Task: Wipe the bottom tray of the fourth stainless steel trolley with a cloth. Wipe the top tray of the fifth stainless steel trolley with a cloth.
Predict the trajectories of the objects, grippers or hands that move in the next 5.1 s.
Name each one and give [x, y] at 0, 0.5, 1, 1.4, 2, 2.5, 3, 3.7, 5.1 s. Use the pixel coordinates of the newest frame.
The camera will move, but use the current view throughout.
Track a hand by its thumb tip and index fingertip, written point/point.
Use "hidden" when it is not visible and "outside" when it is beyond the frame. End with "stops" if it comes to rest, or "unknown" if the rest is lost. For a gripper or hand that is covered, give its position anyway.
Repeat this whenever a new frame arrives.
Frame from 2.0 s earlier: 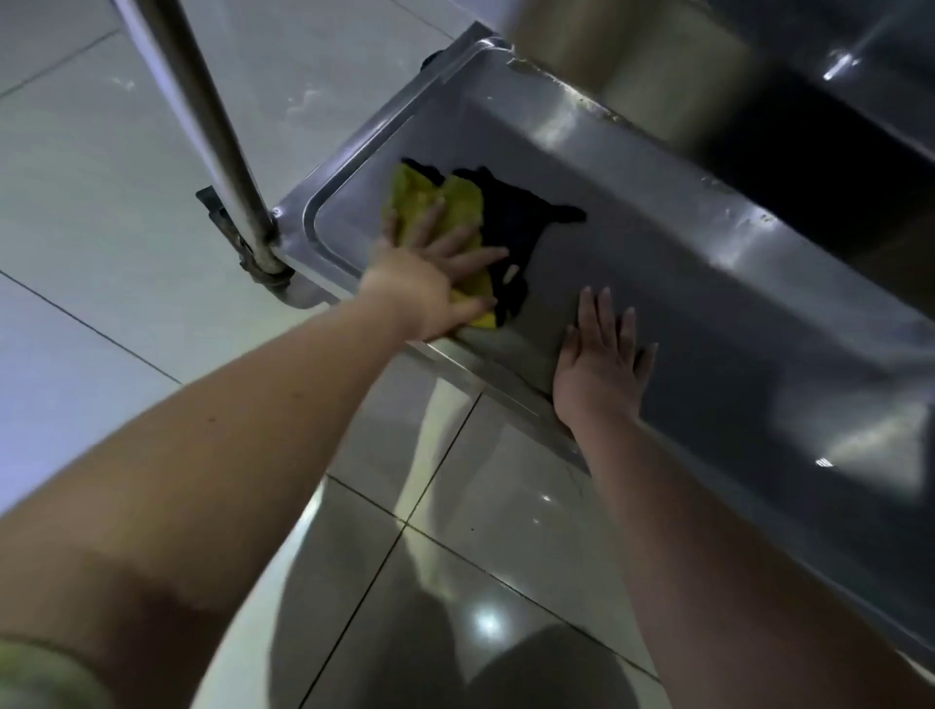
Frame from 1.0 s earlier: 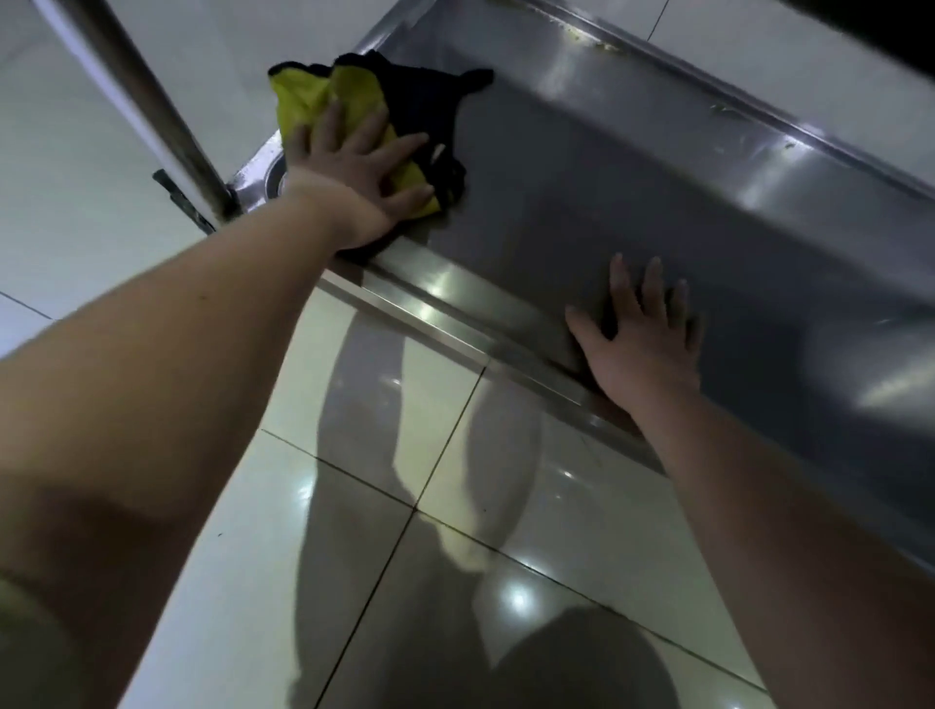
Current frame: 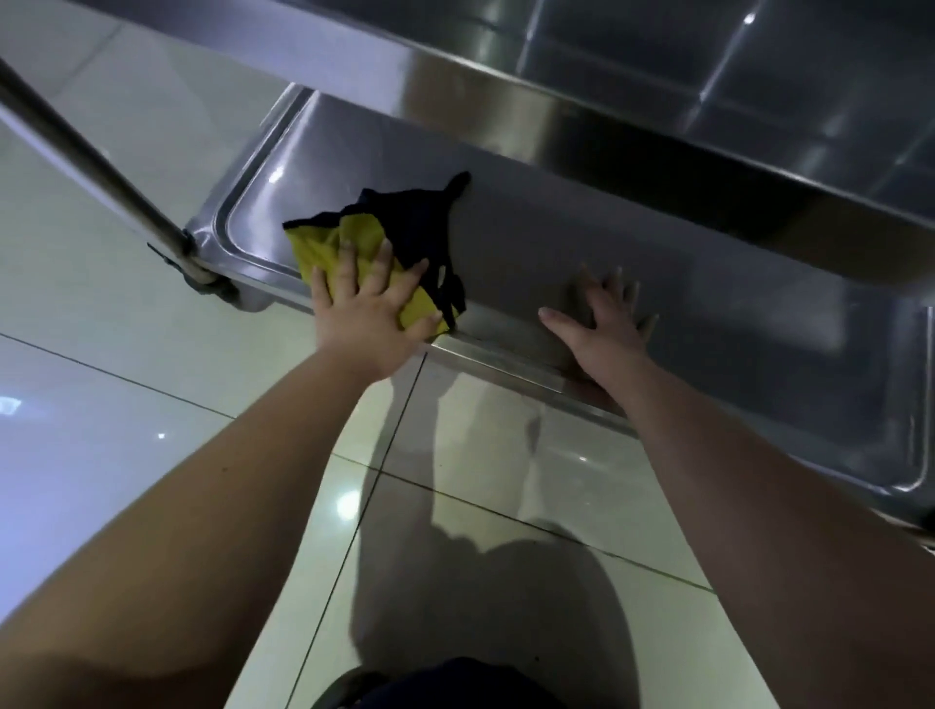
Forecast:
yellow and black cleaning cloth: [383, 263] [380, 262] outside hidden hidden hidden hidden hidden hidden
left hand: [436, 309]/[420, 256] [346, 361]/[354, 331] outside unknown
right hand: [540, 310]/[577, 263] [436, 339]/[418, 305] [141, 215]/[98, 180] unknown

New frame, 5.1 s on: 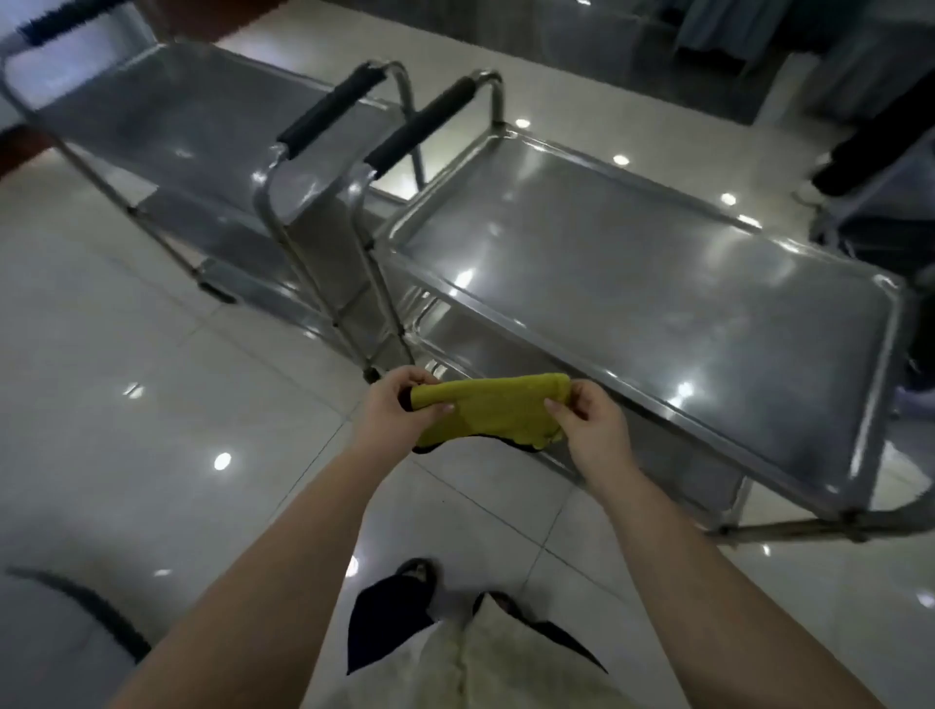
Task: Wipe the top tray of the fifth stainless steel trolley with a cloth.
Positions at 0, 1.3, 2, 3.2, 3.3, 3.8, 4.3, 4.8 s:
yellow and black cleaning cloth: [489, 409] [631, 504] [660, 496] [637, 463] [666, 492] [599, 466] [602, 464] [579, 453]
left hand: [452, 405]/[439, 386] [601, 495]/[600, 492] [572, 448]/[580, 431] [568, 443]/[574, 424] [569, 444]/[575, 426] [567, 444]/[574, 426] [565, 444]/[572, 426] [536, 431]/[542, 414]
right hand: [545, 402]/[552, 388] [661, 491]/[665, 486] [634, 482]/[660, 476] [619, 463]/[634, 449] [644, 483]/[664, 473] [581, 469]/[597, 452] [578, 456]/[599, 444] [557, 450]/[572, 435]

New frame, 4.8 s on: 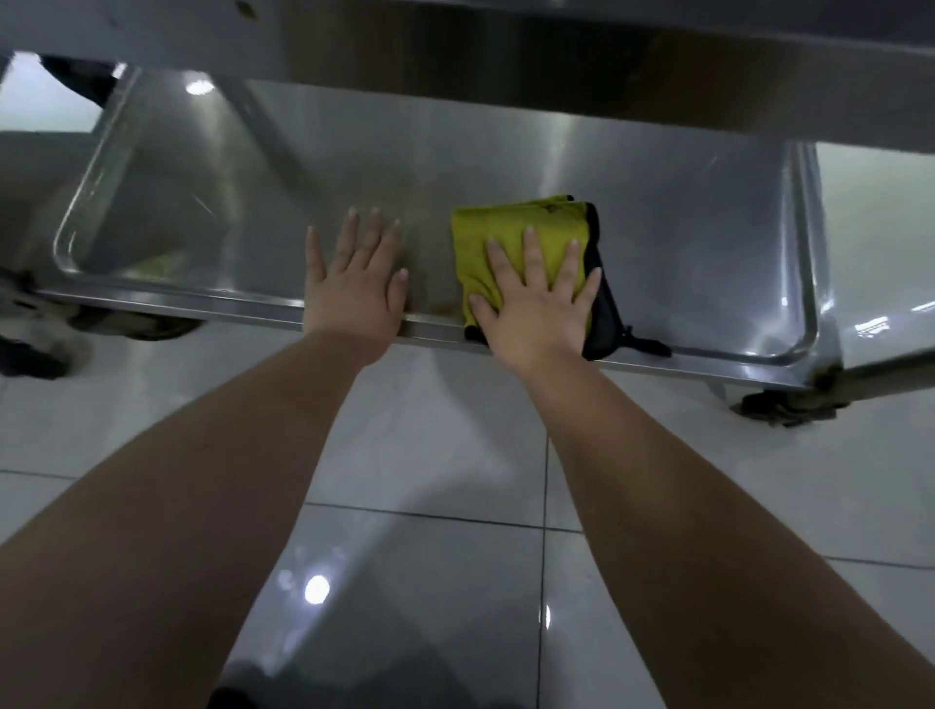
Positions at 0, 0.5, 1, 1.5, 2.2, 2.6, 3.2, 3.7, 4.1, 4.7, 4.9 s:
yellow and black cleaning cloth: [529, 272] [522, 271] [361, 190] [441, 252] [519, 251] [377, 195] [330, 236] [263, 247] [79, 225] [218, 180] [108, 184]
left hand: [397, 268]/[392, 219] [311, 237]/[307, 192] [292, 225]/[281, 177] [295, 230]/[295, 185] [292, 233]/[292, 191] [280, 227]/[271, 181] [268, 233]/[281, 197] [335, 261]/[317, 212] [156, 238]/[133, 192] [279, 210]/[277, 162] [182, 194]/[168, 152]
right hand: [472, 291]/[494, 237] [477, 291]/[496, 239] [333, 214]/[341, 171] [390, 268]/[416, 219] [463, 248]/[505, 209] [351, 223]/[362, 178] [283, 285]/[286, 224] [364, 236]/[374, 204] [326, 263]/[354, 215] [342, 263]/[372, 216] [337, 261]/[367, 214]

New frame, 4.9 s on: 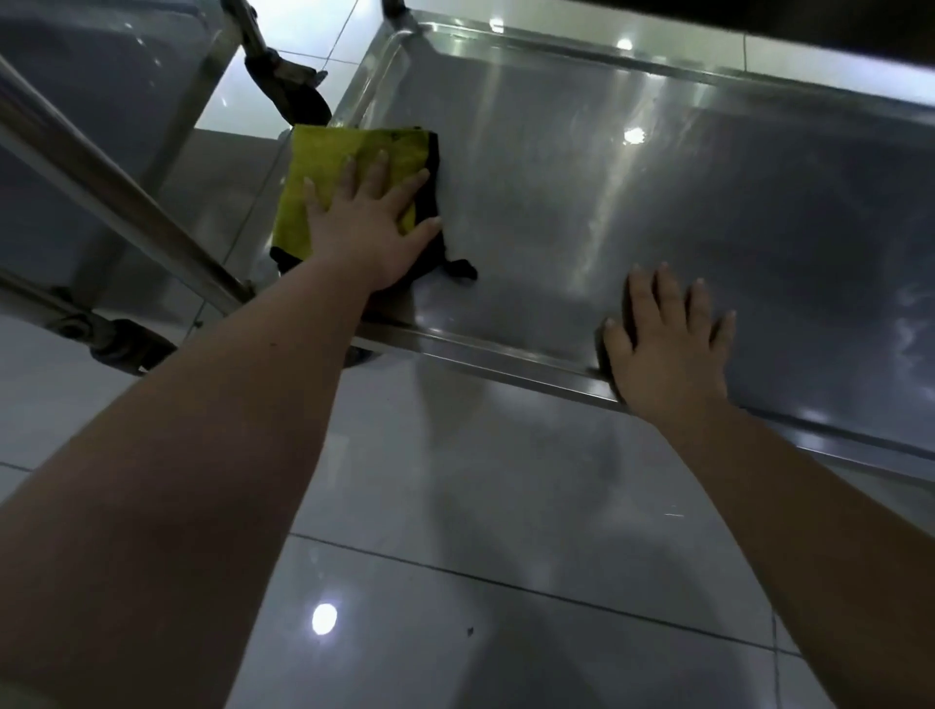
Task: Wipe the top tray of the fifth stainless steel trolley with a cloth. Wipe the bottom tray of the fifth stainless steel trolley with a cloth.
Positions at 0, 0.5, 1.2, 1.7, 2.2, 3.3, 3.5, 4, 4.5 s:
yellow and black cleaning cloth: [358, 202] [444, 179] [381, 231] [752, 332] [607, 257] [876, 433] [893, 461] outside hidden
left hand: [437, 221]/[418, 174] [528, 193]/[508, 148] [461, 247]/[439, 200] [839, 399]/[835, 328] [692, 273]/[657, 224] [890, 437]/[823, 353] [846, 482]/[805, 428] outside unknown
right hand: [611, 317]/[640, 267] [609, 319]/[634, 259] [620, 319]/[652, 273] [875, 387]/[879, 337] [854, 390]/[869, 341] [929, 410]/outside outside outside unknown

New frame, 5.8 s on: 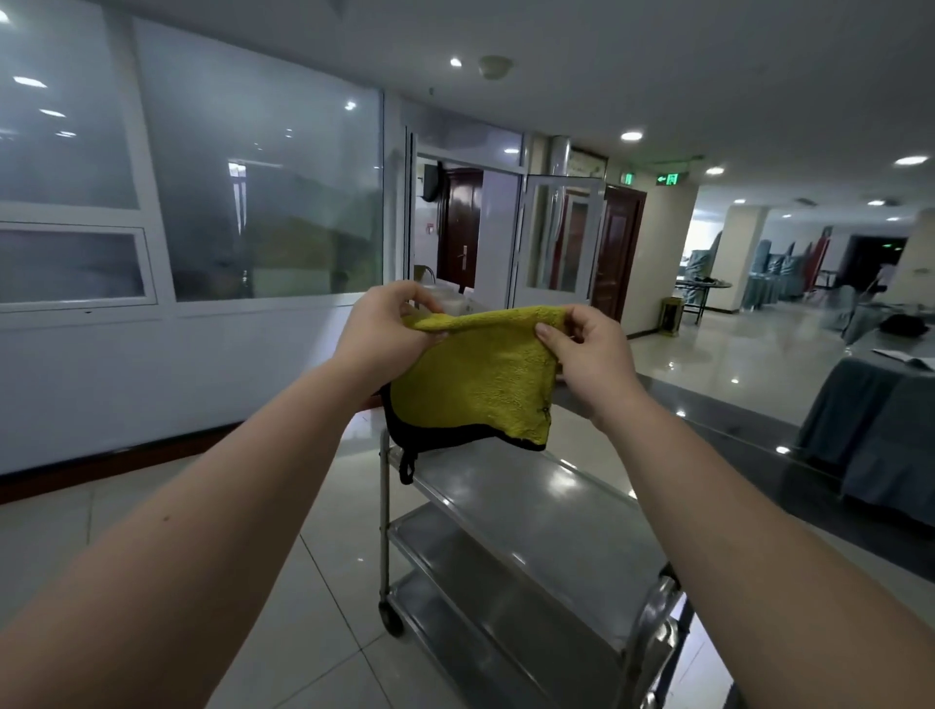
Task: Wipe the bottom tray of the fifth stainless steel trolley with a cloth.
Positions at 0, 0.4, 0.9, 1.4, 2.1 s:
yellow and black cleaning cloth: [475, 380] [440, 329] [396, 326] [414, 353] [450, 399]
left hand: [450, 332]/[440, 314] [420, 304]/[417, 295] [386, 311]/[384, 304] [407, 344]/[409, 339] [447, 384]/[449, 380]
right hand: [536, 323]/[536, 318] [476, 291]/[474, 287] [421, 305]/[420, 300] [433, 348]/[432, 342] [467, 393]/[472, 393]

